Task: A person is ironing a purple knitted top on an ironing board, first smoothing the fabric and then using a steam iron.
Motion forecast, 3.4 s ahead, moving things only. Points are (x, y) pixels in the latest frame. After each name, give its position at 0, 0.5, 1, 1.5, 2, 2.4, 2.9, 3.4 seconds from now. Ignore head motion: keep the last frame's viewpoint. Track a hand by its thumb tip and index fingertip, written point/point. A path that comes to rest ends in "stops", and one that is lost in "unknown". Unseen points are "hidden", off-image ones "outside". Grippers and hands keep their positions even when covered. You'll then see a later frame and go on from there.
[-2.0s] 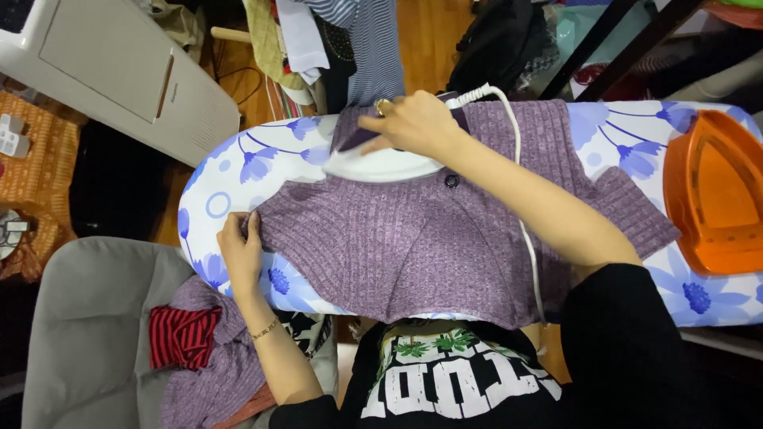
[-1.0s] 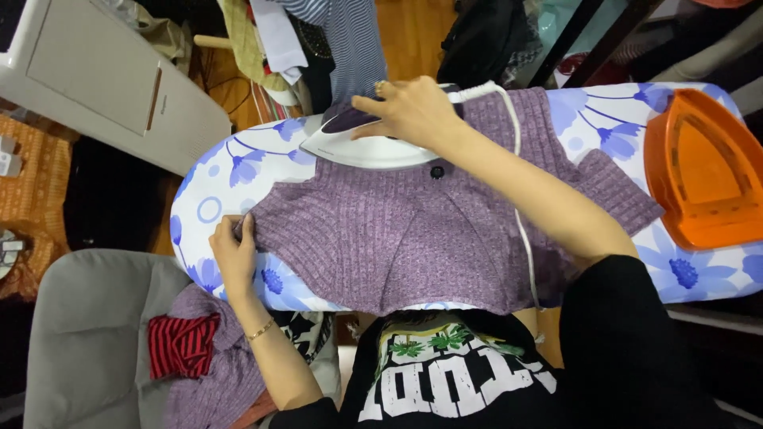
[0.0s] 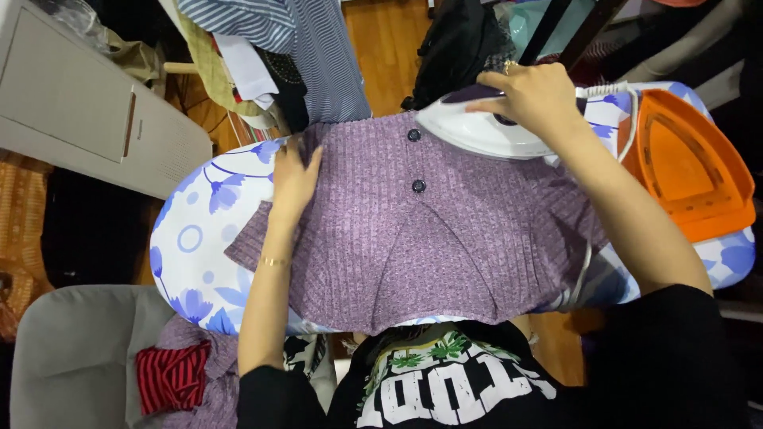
white and purple steam iron: (501, 122) (497, 121) (500, 129) (510, 151) (506, 146) (491, 158) (488, 163) (473, 160)
left hand: (319, 147)/(303, 136) (304, 144)/(311, 133) stops
right hand: (467, 111)/(485, 74) (467, 113)/(483, 76) (472, 125)/(487, 88) (489, 150)/(497, 124) (486, 149)/(492, 125) (474, 161)/(482, 134) (466, 160)/(474, 136) (448, 157)/(457, 133)

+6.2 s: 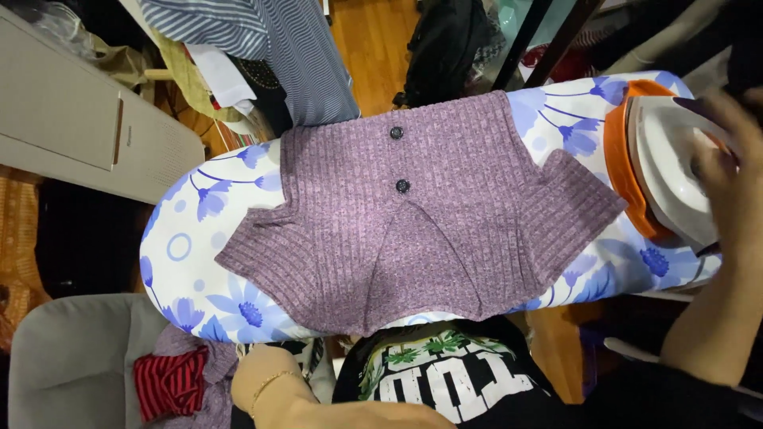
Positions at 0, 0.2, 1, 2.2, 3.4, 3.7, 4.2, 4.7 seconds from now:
white and purple steam iron: (689, 169) (693, 169) (693, 169) (693, 169) (697, 165) (682, 170) (497, 284) (443, 195)
right hand: (689, 135)/(714, 103) (609, 218)/(614, 180) (530, 274)/(519, 263) (545, 348)/(553, 357) (735, 169)/(715, 110) (697, 171)/(697, 129) (494, 263)/(482, 223) (435, 166)/(436, 141)

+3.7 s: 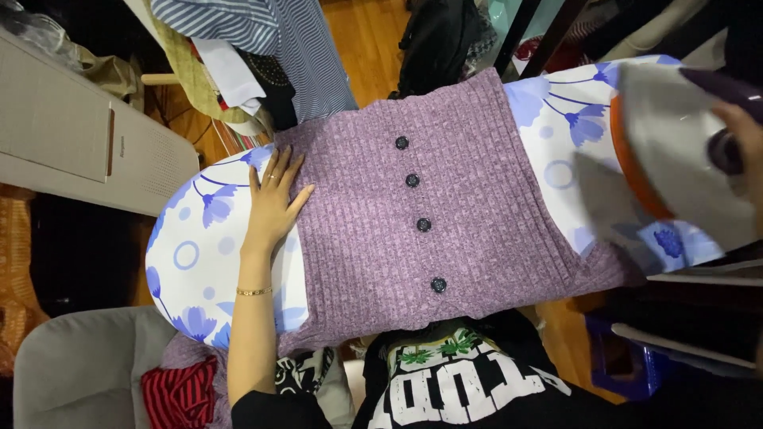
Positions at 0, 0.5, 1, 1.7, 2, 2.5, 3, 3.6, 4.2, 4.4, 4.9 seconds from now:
white and purple steam iron: (697, 149) (525, 272) (459, 187) (470, 191) (517, 252) (508, 189) (488, 137) (522, 230) (500, 171) (485, 135) (485, 135)
right hand: (708, 151)/(706, 108) (514, 253)/(498, 214) (447, 159)/(445, 134) (456, 163)/(458, 138) (503, 234)/(503, 198) (503, 159)/(512, 138) (483, 93)/(494, 77) (519, 206)/(533, 176) (502, 134)/(518, 124) (496, 88)/(503, 82) (503, 91)/(498, 82)

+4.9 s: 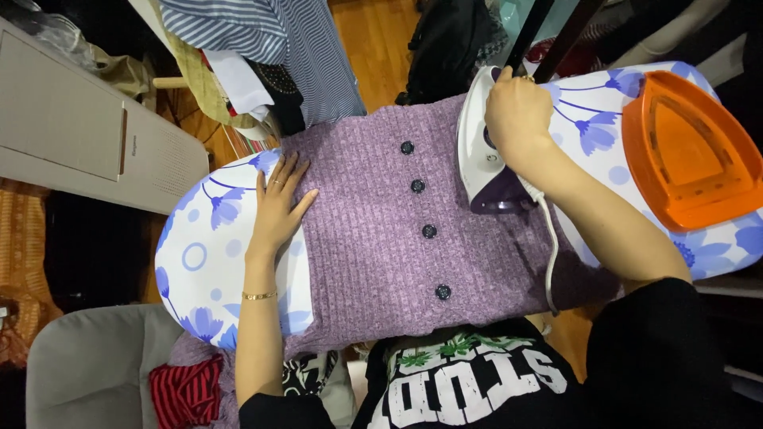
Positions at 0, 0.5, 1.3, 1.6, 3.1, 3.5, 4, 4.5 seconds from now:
white and purple steam iron: (494, 143) (519, 243) (452, 163) (452, 156) (492, 145) (464, 154) (372, 183) (350, 162)
left hand: (316, 192)/(309, 162) (318, 192)/(310, 163) (316, 192)/(309, 163) (316, 192)/(310, 163) (318, 193)/(315, 168) (307, 182)/(315, 162) (260, 176)/(280, 151) (258, 170)/(273, 149)
right hand: (512, 99)/(508, 89) (518, 215)/(527, 180) (441, 127)/(448, 105) (442, 118)/(449, 94) (478, 108)/(480, 81) (451, 134)/(438, 96) (337, 166)/(331, 140) (319, 145)/(317, 123)

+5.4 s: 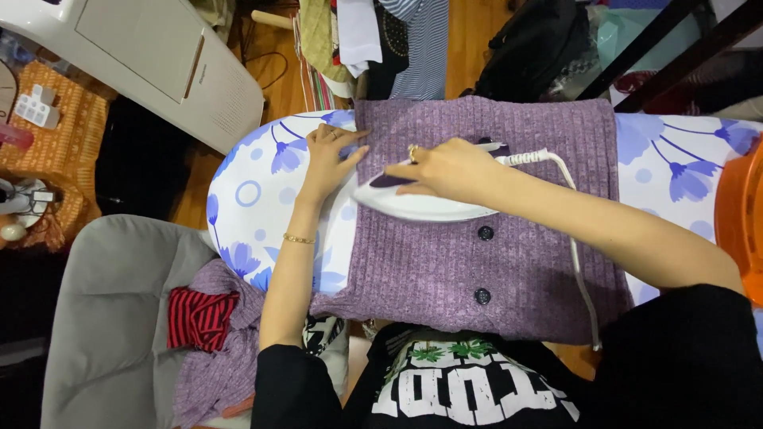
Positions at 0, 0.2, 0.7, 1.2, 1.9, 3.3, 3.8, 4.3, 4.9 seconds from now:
white and purple steam iron: (429, 188) (427, 211) (410, 264) (426, 172) (408, 281) (434, 249) (431, 234) (424, 134) (432, 101)
left hand: (369, 146)/(367, 134) (363, 144)/(364, 131) (360, 142)/(361, 128) (358, 137)/(359, 126) (359, 137)/(360, 124) (360, 139)/(360, 126) (360, 140)/(359, 129) (336, 124)/(352, 118) (323, 122)/(338, 110)
right hand: (397, 195)/(389, 171) (401, 233)/(383, 213) (402, 308)/(379, 297) (394, 175)/(385, 154) (406, 347)/(376, 334) (407, 278)/(432, 262) (407, 255)/(430, 245) (372, 106)/(409, 124) (401, 56)/(414, 71)

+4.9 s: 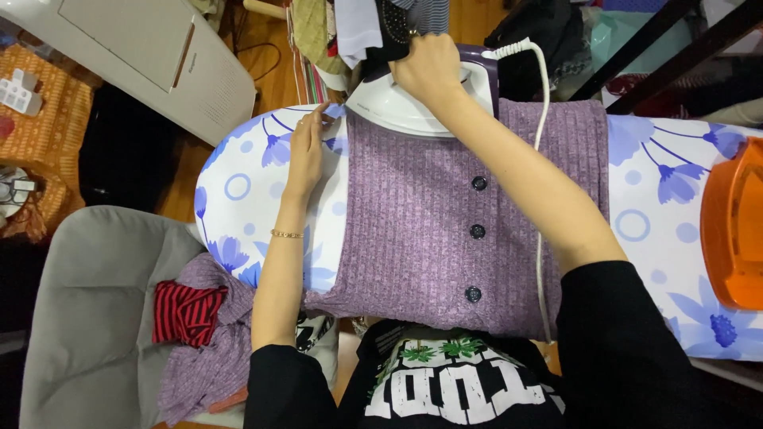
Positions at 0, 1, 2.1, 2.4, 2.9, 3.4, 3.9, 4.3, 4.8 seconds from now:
white and purple steam iron: (427, 98) (426, 99) (424, 104) (424, 105) (423, 110) (423, 111) stops
right hand: (397, 51)/(410, 66) (395, 53)/(403, 71) (389, 60)/(406, 84) (387, 62)/(407, 84) (386, 61)/(405, 86) (382, 64)/(404, 85) (379, 67)/(405, 90) stops

